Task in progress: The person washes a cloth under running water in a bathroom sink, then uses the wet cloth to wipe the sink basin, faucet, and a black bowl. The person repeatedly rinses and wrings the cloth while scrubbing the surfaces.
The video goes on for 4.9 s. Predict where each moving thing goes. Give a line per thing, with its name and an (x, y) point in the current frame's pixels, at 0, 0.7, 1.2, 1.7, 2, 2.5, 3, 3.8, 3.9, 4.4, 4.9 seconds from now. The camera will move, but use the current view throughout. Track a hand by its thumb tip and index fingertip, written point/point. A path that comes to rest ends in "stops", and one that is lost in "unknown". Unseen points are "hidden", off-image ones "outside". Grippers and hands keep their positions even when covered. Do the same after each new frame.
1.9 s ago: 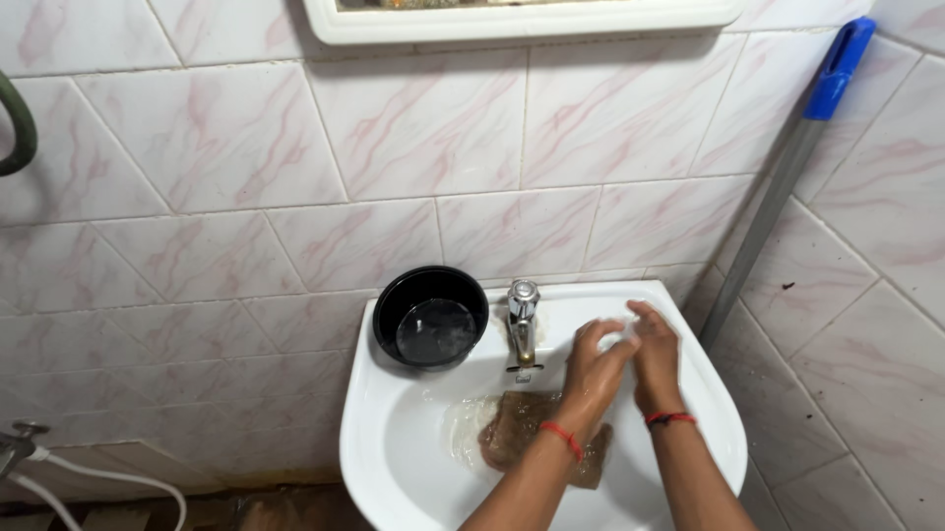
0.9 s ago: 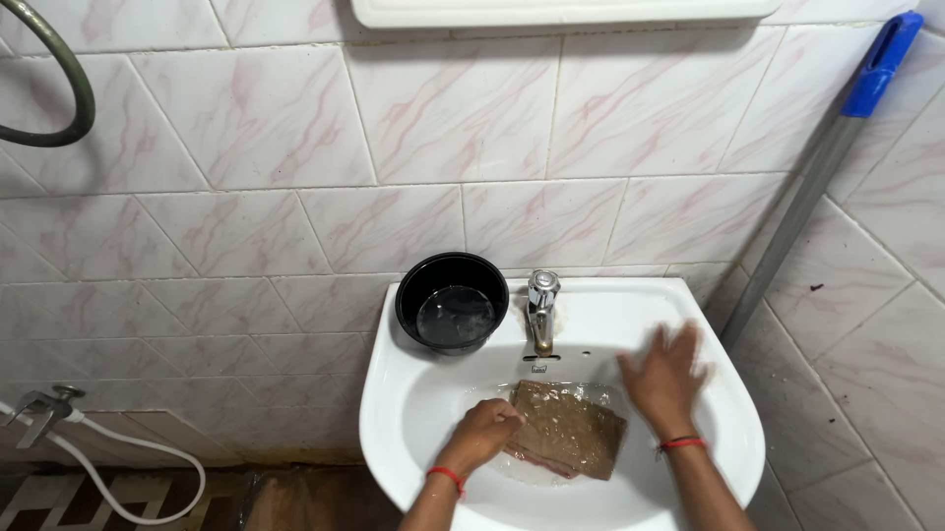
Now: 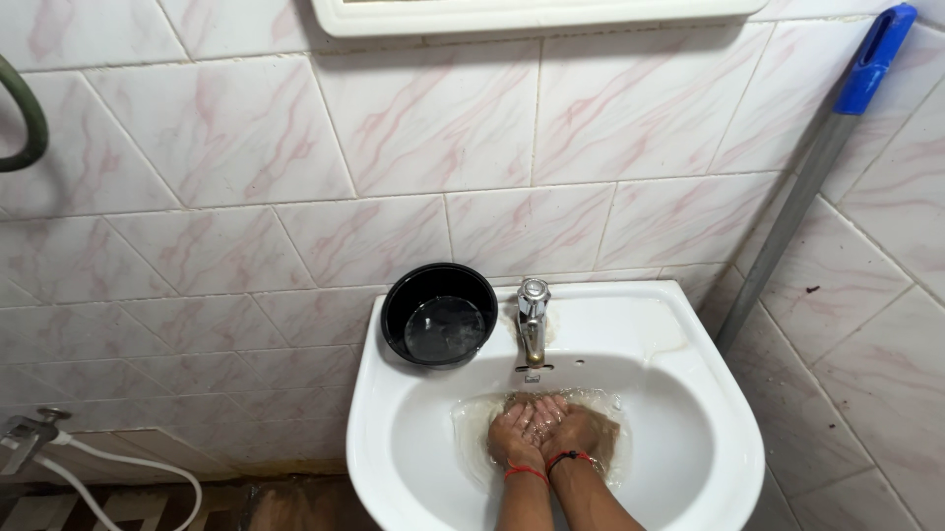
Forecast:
left hand: (497, 411)/(517, 403) (633, 318)/(632, 310) (581, 366)/(576, 359) (509, 398)/(507, 396) (462, 406)/(467, 401) (390, 373)/(385, 360) (420, 386)/(381, 348) (417, 389)/(394, 335) (420, 389)/(394, 333) stops
right hand: (572, 405)/(555, 395) (643, 314)/(627, 300) (598, 334)/(618, 298) (623, 365)/(657, 334) (614, 343)/(655, 309) (609, 334)/(624, 308) (625, 341)/(652, 305) (613, 398)/(645, 341) (590, 404)/(607, 364) (553, 340)/(545, 335) (543, 308)/(514, 291)

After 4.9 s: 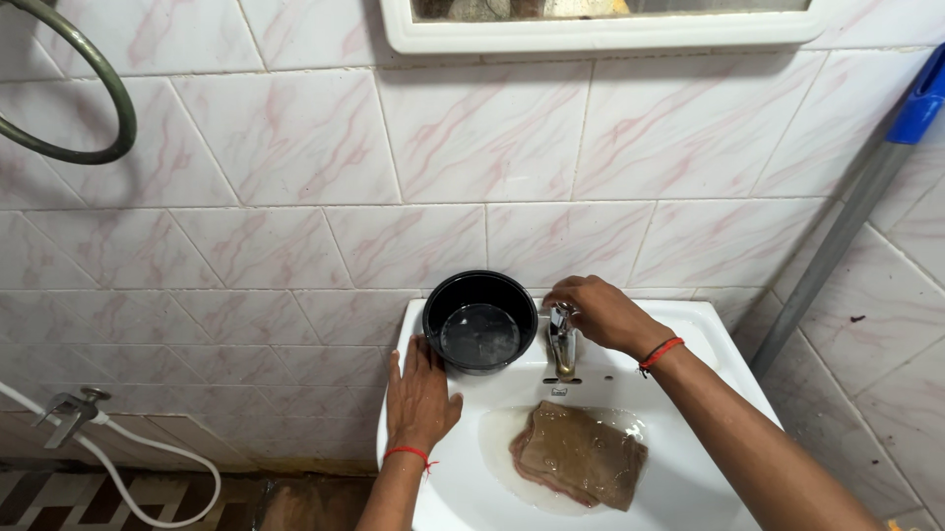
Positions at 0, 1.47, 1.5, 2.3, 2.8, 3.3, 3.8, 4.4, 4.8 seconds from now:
brown cloth: (580, 456) (548, 450) (545, 452) (558, 459) (570, 459) (569, 461) (642, 465) (583, 457) (620, 449)
right hand: (576, 324)/(548, 306) (530, 482)/(526, 443) (525, 485)/(519, 447) (564, 475)/(543, 432) (563, 423)/(565, 415) (551, 476)/(555, 454) (625, 496)/(610, 457) (578, 469)/(563, 452) (621, 430)/(595, 410)

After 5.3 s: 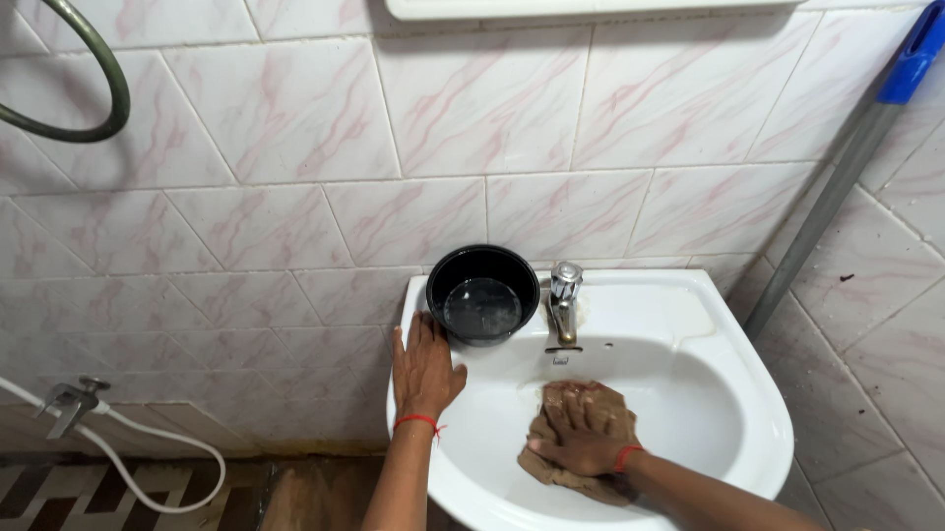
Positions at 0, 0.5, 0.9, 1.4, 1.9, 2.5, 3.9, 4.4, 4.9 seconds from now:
brown cloth: (582, 435) (583, 470) (609, 416) (471, 429) (646, 425) (667, 412) (617, 505) (535, 505) (653, 440)
right hand: (534, 446)/(552, 403) (569, 484)/(542, 444) (571, 446)/(579, 390) (449, 444)/(464, 400) (594, 470)/(582, 422) (627, 455)/(623, 395) (564, 483)/(572, 455) (488, 479)/(507, 439) (595, 462)/(618, 404)

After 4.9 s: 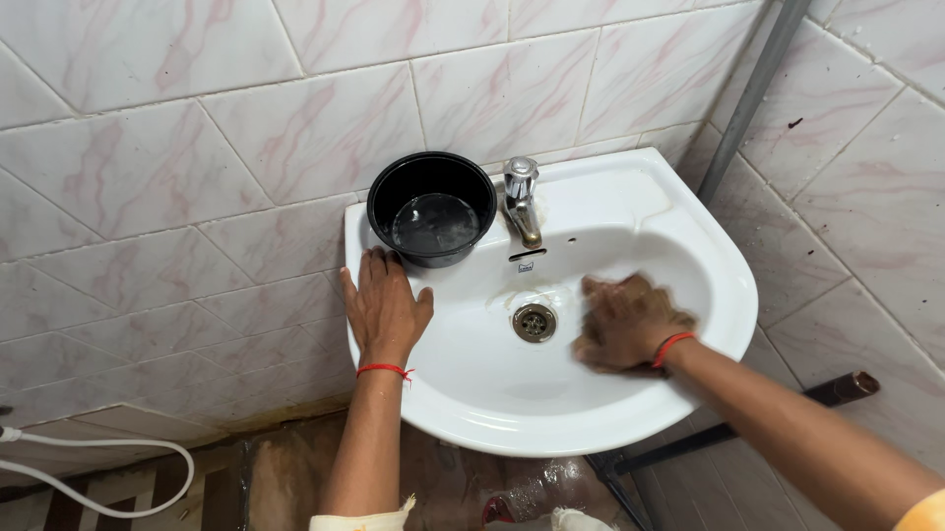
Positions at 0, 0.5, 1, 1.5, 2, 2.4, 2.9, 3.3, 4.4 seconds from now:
brown cloth: (629, 322) (602, 371) (522, 386) (641, 309) (489, 370) (522, 339) (517, 386) (632, 295) (694, 276)
right hand: (578, 355)/(590, 296) (559, 378)/(547, 336) (477, 381)/(496, 359) (602, 321)/(607, 284) (464, 378)/(455, 340) (503, 355)/(495, 333) (484, 393)/(478, 365) (599, 339)/(596, 286) (676, 317)/(702, 265)

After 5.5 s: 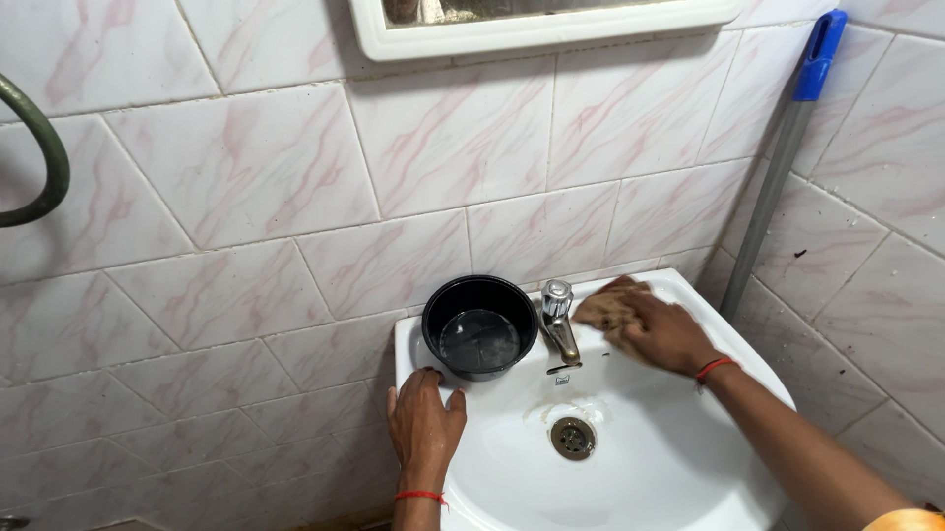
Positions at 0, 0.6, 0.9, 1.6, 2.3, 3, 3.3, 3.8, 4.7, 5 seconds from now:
brown cloth: (620, 311) (643, 306) (599, 311) (671, 357) (667, 319) (616, 321) (707, 337) (697, 318) (685, 299) (652, 326)
left hand: (456, 393)/(438, 377) (472, 402)/(438, 368) (470, 403)/(436, 362) stops
right hand: (630, 329)/(627, 301) (635, 322)/(653, 299) (590, 340)/(591, 302) (687, 356)/(681, 331) (699, 296)/(699, 276) (588, 338)/(584, 297) (675, 353)/(679, 308) (685, 333)/(687, 294) (665, 309)/(655, 269) (625, 341)/(618, 309)

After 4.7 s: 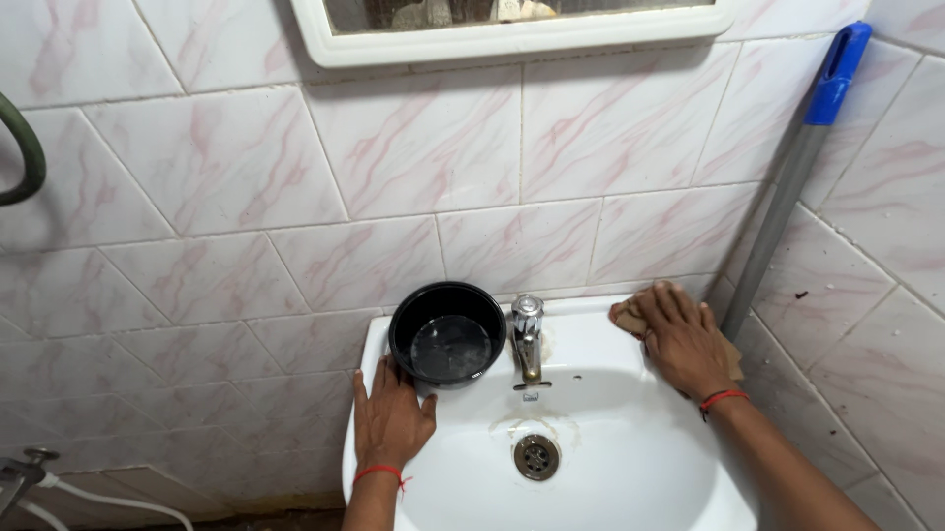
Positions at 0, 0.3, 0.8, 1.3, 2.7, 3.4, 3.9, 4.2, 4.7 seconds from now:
brown cloth: (667, 327) (627, 352) (690, 376) (686, 351) (678, 339) (689, 401) outside outside (564, 515)
right hand: (645, 336)/(640, 292) (595, 365)/(595, 329) (664, 387)/(669, 350) (684, 365)/(691, 326) (681, 357)/(674, 316) (675, 443)/(638, 384) outside/(535, 529) (597, 523)/(566, 502) outside/(511, 495)

